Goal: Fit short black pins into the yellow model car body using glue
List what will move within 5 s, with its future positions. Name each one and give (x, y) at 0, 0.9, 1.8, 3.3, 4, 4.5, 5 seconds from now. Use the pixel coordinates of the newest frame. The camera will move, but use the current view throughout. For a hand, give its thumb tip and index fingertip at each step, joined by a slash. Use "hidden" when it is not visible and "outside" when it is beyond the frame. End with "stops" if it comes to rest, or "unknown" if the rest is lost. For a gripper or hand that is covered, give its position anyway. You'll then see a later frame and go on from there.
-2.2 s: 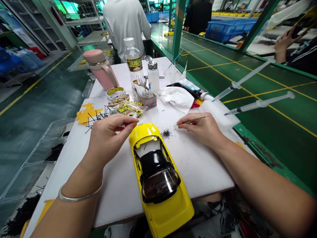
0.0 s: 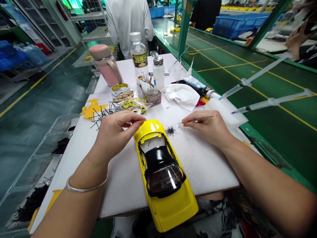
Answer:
metal tweezers: (199, 119) (198, 120) (199, 119) (194, 143) (193, 146) (207, 149) (205, 155)
right hand: (183, 122)/(182, 123) (183, 122)/(182, 124) (183, 123)/(182, 124) (182, 154)/(180, 161) (182, 154)/(179, 164) (189, 152)/(186, 153) (187, 155)/(185, 157)

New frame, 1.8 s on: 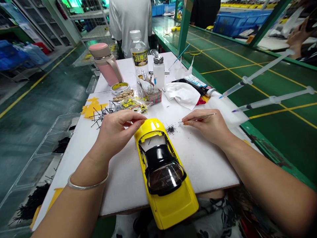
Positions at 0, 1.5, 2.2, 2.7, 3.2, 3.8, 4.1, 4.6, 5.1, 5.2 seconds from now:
metal tweezers: (199, 118) (194, 141) (193, 144) (207, 147) (205, 153) (206, 155) (206, 151) (200, 145) stops
right hand: (184, 121)/(183, 122) (182, 152)/(180, 159) (183, 153)/(180, 162) (189, 151)/(186, 152) (187, 153)/(186, 155) (187, 155)/(186, 158) (187, 153)/(186, 154) (184, 149)/(184, 151) stops

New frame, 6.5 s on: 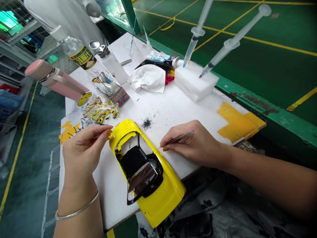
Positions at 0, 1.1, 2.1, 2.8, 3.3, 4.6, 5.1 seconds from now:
metal tweezers: (177, 139) (177, 140) (177, 140) (179, 135) (177, 139) (191, 143) (191, 145)
right hand: (165, 145)/(161, 151) (165, 146)/(161, 152) (164, 146)/(160, 151) (166, 144)/(163, 147) (166, 149)/(163, 154) (173, 149)/(169, 154) (172, 149)/(169, 155)

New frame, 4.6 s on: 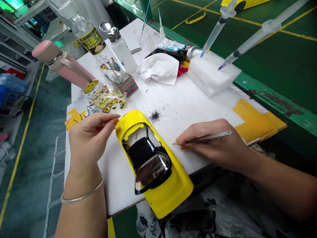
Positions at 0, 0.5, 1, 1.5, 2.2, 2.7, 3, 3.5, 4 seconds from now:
metal tweezers: (204, 138) (205, 141) (212, 167) (211, 172) (209, 170) (225, 161) (186, 157) stops
right hand: (183, 143)/(180, 148) (183, 143)/(180, 149) (193, 158)/(177, 161) (191, 156)/(175, 159) (189, 157)/(173, 160) (187, 145)/(177, 148) (184, 146)/(168, 141) (182, 148)/(165, 144) (181, 148)/(165, 143)

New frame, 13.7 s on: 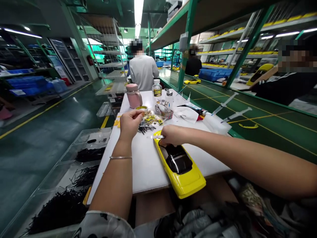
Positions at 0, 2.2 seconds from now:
yellow model car body: (178, 163) (197, 150)
metal tweezers: (159, 137) (246, 139)
syringe with purple tip: (237, 115) (233, 152)
left hand: (144, 113)/(145, 112) (166, 146)/(163, 136)
right hand: (161, 145)/(168, 145) (240, 150)/(231, 170)

